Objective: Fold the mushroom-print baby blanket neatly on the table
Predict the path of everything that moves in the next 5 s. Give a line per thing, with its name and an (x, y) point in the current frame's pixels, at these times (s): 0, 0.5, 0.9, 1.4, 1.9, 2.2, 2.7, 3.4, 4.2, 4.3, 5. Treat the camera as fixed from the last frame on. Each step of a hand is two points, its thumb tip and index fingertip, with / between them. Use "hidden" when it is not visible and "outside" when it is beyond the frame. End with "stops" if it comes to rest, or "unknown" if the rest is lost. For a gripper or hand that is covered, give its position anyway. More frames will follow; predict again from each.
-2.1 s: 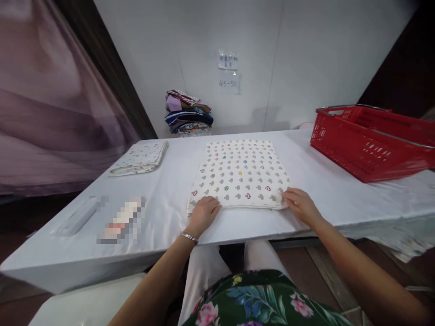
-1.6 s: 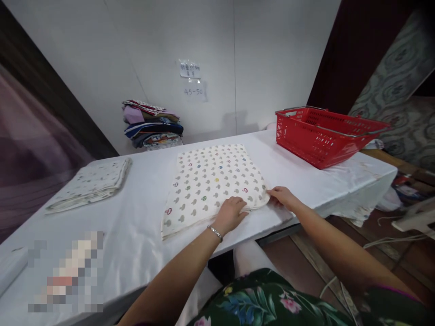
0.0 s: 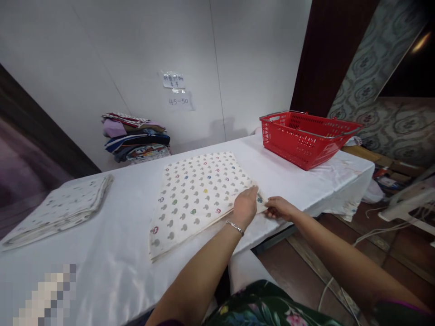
left hand: (255, 199)/(259, 191) (260, 211)/(263, 204) (243, 215)/(249, 209) (196, 228)/(208, 217) (194, 233)/(204, 222) (204, 233)/(206, 229) (204, 230)/(205, 233) (202, 233)/(204, 230) (196, 234)/(202, 233) (197, 235)/(203, 233) (202, 230)/(204, 232)
right hand: (264, 206)/(264, 205) (263, 202)/(264, 205) (262, 204)/(264, 206) (265, 206)/(267, 206) (261, 207)/(260, 199) (230, 227)/(226, 225) (227, 223)/(224, 227) (227, 219)/(225, 222) (229, 222)/(225, 225) stops

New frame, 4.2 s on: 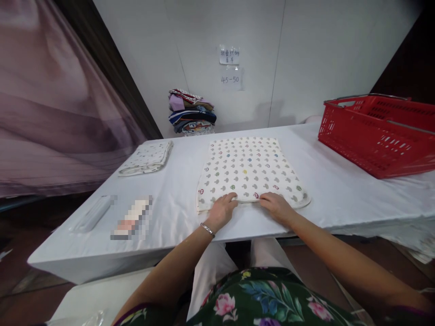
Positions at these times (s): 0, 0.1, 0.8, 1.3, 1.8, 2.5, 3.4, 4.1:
left hand: (232, 203)/(237, 205) (233, 205)/(238, 205) (238, 202)/(239, 204) (237, 207)/(238, 208) (237, 208)/(239, 208) (235, 206)/(237, 206) (205, 210)/(214, 206) (212, 202)/(210, 190)
right hand: (264, 203)/(258, 205) (264, 203)/(260, 206) (261, 204)/(258, 204) (267, 207)/(261, 209) (266, 207)/(261, 210) (262, 206)/(256, 205) (263, 207)/(256, 207) (285, 195)/(288, 186)

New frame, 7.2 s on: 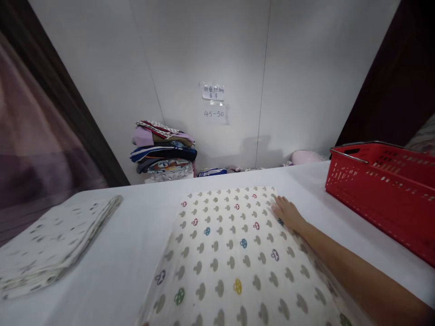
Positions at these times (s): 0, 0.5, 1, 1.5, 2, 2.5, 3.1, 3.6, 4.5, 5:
mushroom-print baby blanket: (237, 272) (242, 282) (241, 288) (232, 298) (233, 322) (235, 316) (238, 303) (236, 291) (227, 285) (226, 279)
right hand: (273, 208)/(273, 200) outside/(336, 291) outside/(356, 310) outside outside outside outside outside outside/(283, 299) (272, 300)/(263, 264)

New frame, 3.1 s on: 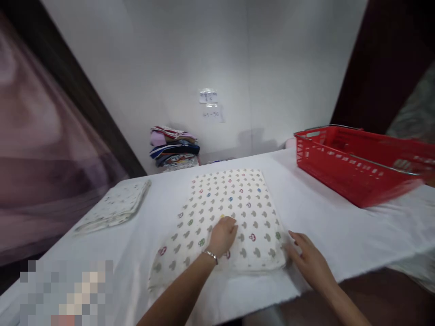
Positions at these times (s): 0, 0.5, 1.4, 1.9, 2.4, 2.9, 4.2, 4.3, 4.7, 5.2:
mushroom-print baby blanket: (224, 216) (225, 217) (221, 218) (221, 217) (223, 221) (224, 224) (221, 217) (221, 218) (220, 216) (217, 218)
left hand: (236, 226)/(238, 224) (196, 222)/(192, 217) (204, 194)/(197, 191) (201, 185)/(194, 184) (201, 182)/(198, 180) (195, 176)/(191, 176) (201, 206)/(199, 197) (200, 213)/(197, 204) (197, 234)/(196, 222) (239, 280)/(246, 265)
right hand: (288, 246)/(286, 232) (268, 259)/(266, 241) (254, 236)/(252, 221) (244, 219)/(242, 206) (240, 184)/(244, 179) (249, 171)/(250, 169) (249, 205)/(251, 195) (253, 212)/(255, 202) (277, 220)/(277, 212) (288, 244)/(288, 231)

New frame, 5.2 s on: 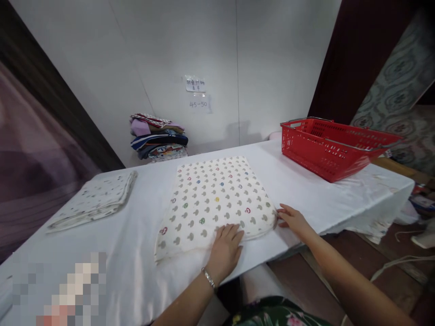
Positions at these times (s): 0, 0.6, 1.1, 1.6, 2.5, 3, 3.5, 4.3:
left hand: (240, 247)/(246, 234) (258, 224)/(259, 224) (260, 222)/(261, 226) (258, 219)/(259, 225) (265, 218)/(265, 217) (268, 220)/(269, 221) (264, 219)/(268, 215) (269, 221)/(274, 217)
right hand: (279, 214)/(278, 205) (280, 221)/(281, 213) (268, 208)/(264, 213) (269, 216)/(268, 214) (269, 217)/(269, 216) (267, 220)/(269, 221) (270, 213)/(270, 219) (273, 212)/(273, 221)

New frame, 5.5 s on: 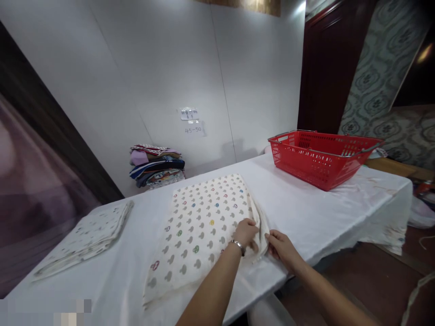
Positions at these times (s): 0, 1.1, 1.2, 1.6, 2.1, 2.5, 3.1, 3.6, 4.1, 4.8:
right hand: (265, 234)/(268, 243) (258, 239)/(258, 242) (257, 238)/(257, 242) (261, 231)/(261, 234) (248, 193)/(250, 194) (248, 190)/(250, 193) (251, 193)/(249, 191) (250, 192)/(249, 193) (252, 193)/(249, 190) (248, 190)/(245, 189)

